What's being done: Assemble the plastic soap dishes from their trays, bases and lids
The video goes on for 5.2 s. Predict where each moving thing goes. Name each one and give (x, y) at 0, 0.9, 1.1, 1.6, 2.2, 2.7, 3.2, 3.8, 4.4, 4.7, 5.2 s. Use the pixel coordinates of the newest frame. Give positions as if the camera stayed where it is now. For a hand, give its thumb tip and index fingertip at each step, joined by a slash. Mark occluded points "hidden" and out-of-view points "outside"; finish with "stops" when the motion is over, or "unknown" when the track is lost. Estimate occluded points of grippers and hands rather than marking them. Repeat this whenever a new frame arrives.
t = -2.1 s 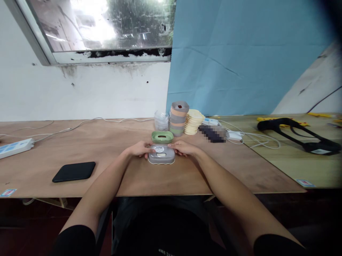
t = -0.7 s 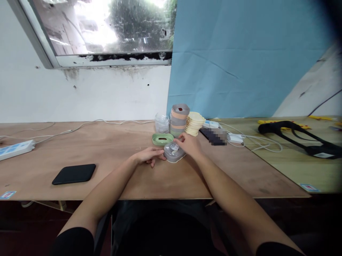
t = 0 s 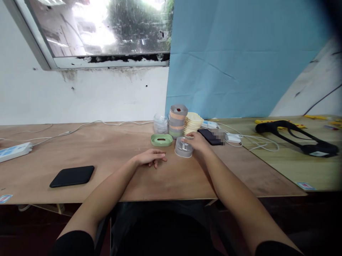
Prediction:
green soap dish base: (161, 140) (161, 140) (161, 140) (161, 140) (161, 140) (161, 140) (161, 140) (161, 140) (160, 140) (161, 141) (154, 140)
cream plastic tray: (194, 117) (194, 117) (193, 116) (194, 115) (205, 102) (151, 140) (153, 150) (155, 154) (155, 155) (155, 155) (155, 158)
left hand: (165, 156)/(166, 152) (164, 154)/(165, 152) (162, 152)/(163, 151) (162, 152)/(163, 152) (159, 150)/(160, 149) (145, 135)/(144, 131) (148, 148)/(148, 148) (147, 151)/(149, 149) (150, 149)/(151, 150) (150, 149)/(149, 150) (145, 142)/(147, 134)
right hand: (182, 139)/(187, 136) (203, 127)/(206, 120) (198, 124)/(200, 118) (197, 121)/(197, 120) (204, 122)/(205, 118) (164, 141)/(164, 145) (164, 147)/(162, 144) (167, 144)/(167, 142) (166, 145)/(163, 140) (166, 144)/(164, 143) (164, 145)/(161, 138)

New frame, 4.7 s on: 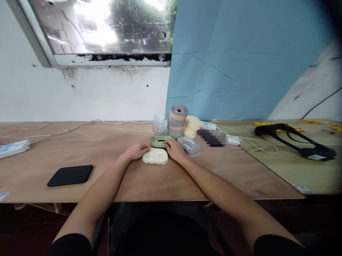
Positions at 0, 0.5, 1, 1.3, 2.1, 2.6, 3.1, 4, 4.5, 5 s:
green soap dish base: (161, 142) (154, 140) (156, 145) (155, 150) (155, 153) stops
clear plastic lid: hidden hidden hidden hidden (160, 119) (160, 119) (159, 119) (154, 131) (156, 144) (155, 148)
left hand: (150, 149)/(149, 150) (145, 142)/(147, 134) (147, 140)/(148, 136) (146, 145)/(146, 149) (145, 148)/(146, 150) (145, 148)/(147, 148) (145, 148)/(148, 149) (147, 142)/(145, 134) (149, 142)/(146, 135) (151, 145)/(149, 148)
right hand: (166, 144)/(163, 144) (164, 146)/(161, 139) (167, 141)/(164, 139) (165, 143)/(163, 147) (163, 147)/(162, 150) (163, 130)/(163, 125) (161, 122)/(160, 124) (165, 135)/(166, 137) (163, 141)/(165, 150) (162, 145)/(166, 156)

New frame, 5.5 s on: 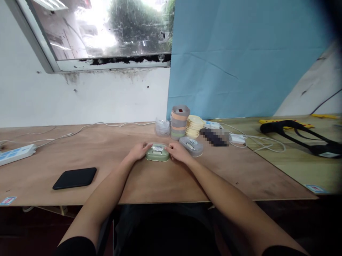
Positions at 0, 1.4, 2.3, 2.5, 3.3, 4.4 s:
grey soap dish with clear lid: (191, 146) (173, 148) (163, 145) (165, 145) (179, 149) (179, 149)
green soap dish base: (157, 154) (158, 148) (149, 144) (150, 144) (165, 147) (163, 147)
clear plastic lid: (157, 149) (157, 144) (149, 141) (150, 141) (164, 143) (162, 143)
left hand: (151, 144)/(150, 147) (161, 156)/(153, 138) (154, 153)/(150, 139) (156, 152)/(152, 139) (164, 156)/(161, 141) (155, 144)/(149, 136)
right hand: (164, 147)/(170, 153) (172, 147)/(173, 137) (167, 152)/(167, 138) (166, 150)/(167, 136) (203, 128)/(203, 126) unknown

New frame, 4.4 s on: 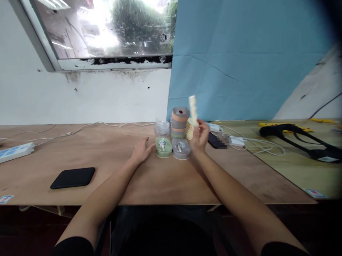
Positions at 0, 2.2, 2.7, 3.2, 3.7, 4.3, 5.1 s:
grey soap dish base: (181, 112) (159, 134) (159, 141) (162, 157) (160, 161) (158, 169) (157, 168)
left hand: (155, 145)/(149, 137) (150, 141)/(146, 129) (147, 141)/(150, 144) (151, 152)/(150, 157) (151, 158)/(149, 161) (152, 162)/(148, 162) (155, 164)/(148, 160)

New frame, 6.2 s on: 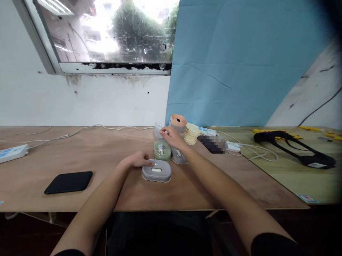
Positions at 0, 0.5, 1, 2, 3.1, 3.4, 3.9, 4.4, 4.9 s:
grey soap dish base: (156, 170) (156, 171) (157, 172) (157, 172) (155, 175) (153, 177) (155, 175) (158, 170) (152, 161)
clear plastic lid: (160, 129) (159, 129) (157, 134) (157, 163) (155, 170) (153, 171) (154, 169) (157, 165) (152, 157)
left hand: (154, 166)/(147, 163) (155, 164)/(148, 163) (147, 143)/(141, 131) (155, 156)/(151, 165) (155, 161)/(151, 159) (154, 163)/(150, 160) (150, 180)/(159, 161) (151, 177)/(157, 154) (147, 169)/(149, 146)
right hand: (161, 132)/(160, 133) (162, 128)/(160, 129) (170, 138)/(170, 142) (166, 161)/(176, 169) (161, 166)/(167, 165) (160, 168)/(161, 166) (158, 167)/(162, 169) (158, 162)/(162, 165) (157, 159)/(161, 162)

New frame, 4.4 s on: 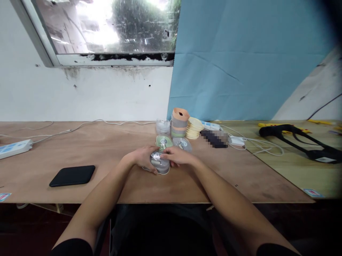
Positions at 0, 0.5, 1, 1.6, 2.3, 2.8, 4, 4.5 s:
grey soap dish base: (160, 164) (154, 156) (152, 152) (150, 151) (151, 150) (151, 146) stops
clear plastic lid: (159, 159) (154, 151) (152, 148) (150, 146) (152, 146) (151, 142) stops
cream plastic tray: (196, 123) (196, 123) (196, 123) (196, 123) (196, 123) (196, 123) (197, 125) (204, 121)
left hand: (153, 171)/(159, 148) (149, 164)/(151, 141) (146, 157)/(147, 139) (146, 155)/(145, 138) (147, 150)/(149, 141) (146, 143)/(142, 136) (151, 152)/(147, 138) (150, 153)/(145, 135)
right hand: (160, 157)/(164, 159) (159, 153)/(163, 156) (158, 154)/(164, 157) (155, 163)/(160, 152) (157, 159)/(161, 157) (198, 127)/(196, 129) (203, 132)/(205, 129) (204, 128)/(209, 123)

